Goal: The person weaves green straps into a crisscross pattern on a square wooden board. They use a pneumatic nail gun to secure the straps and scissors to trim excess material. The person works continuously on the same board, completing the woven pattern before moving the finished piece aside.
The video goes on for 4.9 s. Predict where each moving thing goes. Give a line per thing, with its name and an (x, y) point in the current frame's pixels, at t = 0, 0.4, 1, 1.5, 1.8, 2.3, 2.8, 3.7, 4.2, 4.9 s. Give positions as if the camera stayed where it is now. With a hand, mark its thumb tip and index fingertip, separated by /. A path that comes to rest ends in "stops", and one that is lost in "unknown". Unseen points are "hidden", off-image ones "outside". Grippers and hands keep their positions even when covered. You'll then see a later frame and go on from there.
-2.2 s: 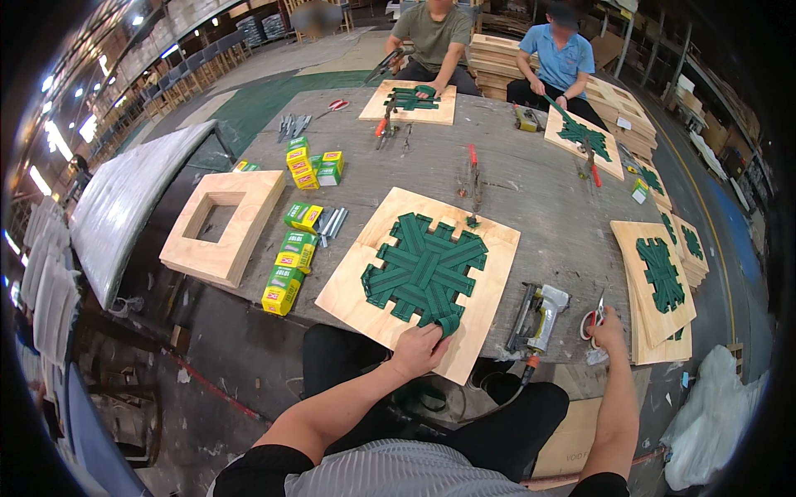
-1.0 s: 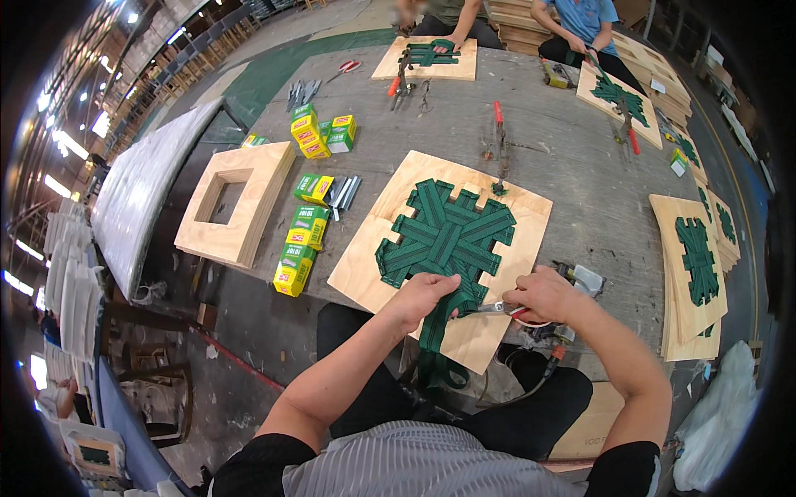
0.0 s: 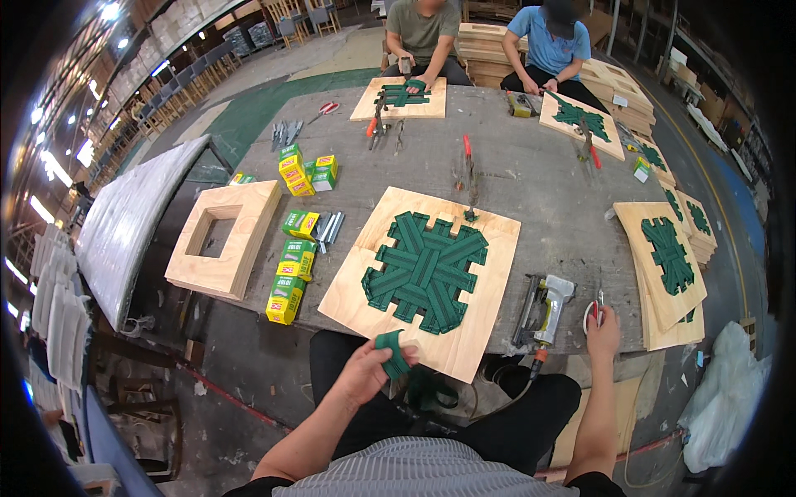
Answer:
wooden board with woven green straps: (423, 271) (423, 271) (423, 271) (423, 271) (423, 271) (423, 271) (427, 271) (536, 290) (658, 267) (660, 253)
long green webbing strap: (393, 355) (439, 339) (431, 334) (430, 328) (430, 332) (421, 336) (356, 377) (447, 394) (424, 374) (423, 370)
red-handled toggle clamp: (470, 171) (470, 171) (470, 171) (475, 184) (466, 156) (469, 151) stops
left hand: (391, 351)/(402, 339) (456, 315)/(462, 305) (444, 283)/(446, 255) (444, 294)/(449, 262) (445, 285)/(448, 257) (418, 275)/(423, 264) (336, 343)/(356, 345) (456, 381)/(472, 383) (440, 366)/(446, 367) (435, 381)/(436, 384)
right hand: (591, 314)/(603, 302) (552, 304)/(566, 300) (502, 193)/(505, 189) (454, 125)/(460, 131) (462, 110)/(465, 120) (488, 359)/(488, 364) (489, 362)/(476, 366) (556, 360)/(554, 346) (671, 329)/(668, 318) (673, 326)/(676, 332)

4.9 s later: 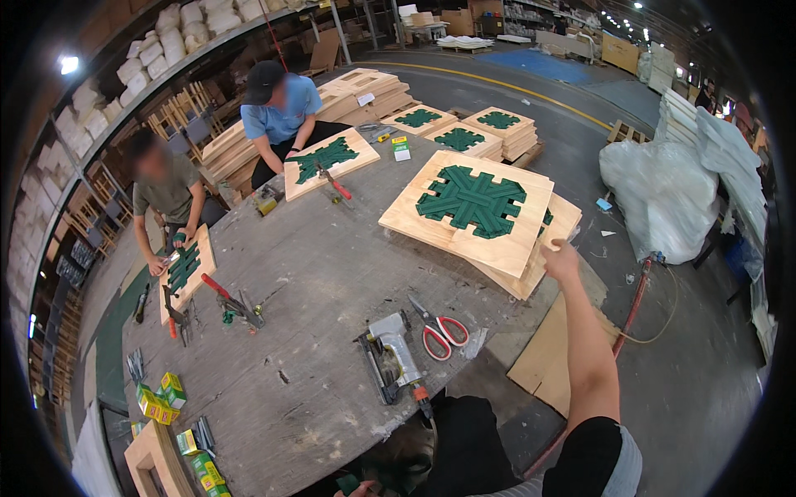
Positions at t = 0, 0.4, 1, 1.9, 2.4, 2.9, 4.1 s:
wooden board with woven green straps: (470, 203) (469, 205) (468, 194) (501, 202) (507, 210) (506, 211) (498, 203)
long green webbing strap: (350, 485) (346, 481) (330, 483) outside (330, 496) outside (329, 476)
wooden board with woven green straps: hidden hidden (462, 233) (486, 249) hidden hidden hidden
left hand: (364, 486)/(373, 484) (363, 480)/(371, 475) (348, 484)/(356, 478) (343, 496)/(351, 489) (343, 492)/(351, 485) (346, 493)/(354, 487) (342, 483)/(352, 481)
right hand: (542, 244)/(553, 240) (522, 238)/(528, 242) (510, 207)/(509, 207) (543, 225)/(541, 222) (559, 243)/(569, 238) (495, 289)/(504, 251) (312, 472)/(314, 477)

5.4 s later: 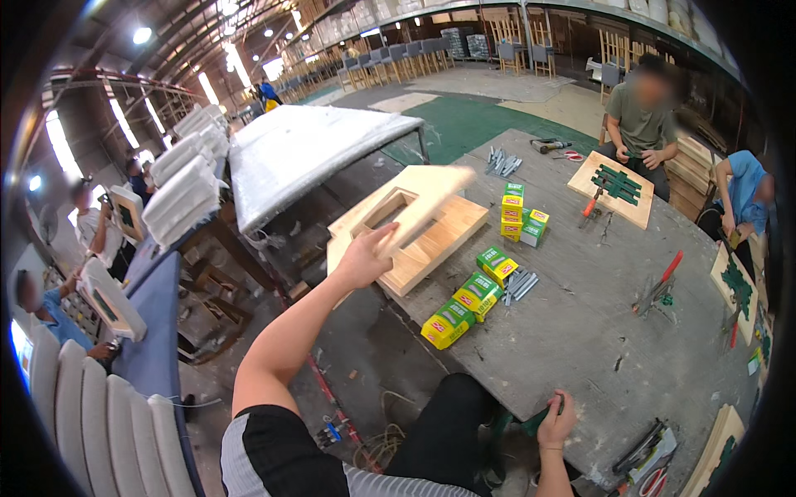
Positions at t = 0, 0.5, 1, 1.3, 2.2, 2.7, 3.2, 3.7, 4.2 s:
long green webbing strap: (537, 420) (542, 419) (484, 484) (506, 483) outside outside outside (514, 408) (504, 432)
bare square wooden frame: (392, 214) (309, 200) (501, 314) (551, 361) (586, 391) (581, 393) (587, 396) stops
left hand: (385, 260)/(391, 221) (191, 286)/(238, 229) (382, 361)/(432, 316) (485, 391)/(510, 367) (537, 471)/(543, 468) (490, 406)/(496, 412) (501, 445)/(501, 442) (509, 425)/(509, 424) (503, 434)/(510, 424)
right hand: (556, 395)/(555, 391) (565, 390)/(562, 384) (487, 469)/(479, 440) (547, 456)/(539, 442) outside/(560, 486) (578, 488)/(564, 484) (574, 493)/(566, 492) (555, 475)/(546, 476) (583, 486)/(571, 485)

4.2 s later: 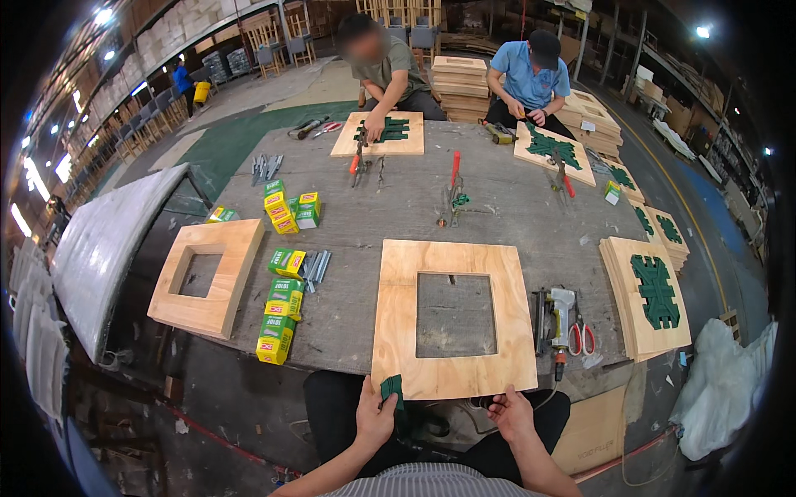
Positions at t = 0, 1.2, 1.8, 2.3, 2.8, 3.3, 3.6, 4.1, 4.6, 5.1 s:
long green webbing strap: (393, 393) (380, 372) (378, 374) (378, 370) (352, 369) (399, 378) (426, 392) (443, 393) stops
red-handled toggle clamp: (455, 186) (461, 219) (455, 210) stops
left hand: (394, 395)/(393, 383) (378, 361)/(381, 348) (375, 359)/(380, 341) (378, 350)/(381, 333) (355, 372)/(364, 362) (404, 380)/(417, 366) (427, 389)/(437, 387) (434, 384)/(435, 387) (436, 388)/(438, 391) (442, 398)/(442, 386)
right hand: (512, 384)/(501, 391) (425, 172)/(440, 172) (510, 351)/(508, 339) (497, 372)/(504, 356) (504, 364)/(507, 352) (415, 438)/(415, 426) (437, 424)/(436, 406) (452, 394)/(455, 393) (454, 398)/(454, 389) (459, 396)/(459, 391)

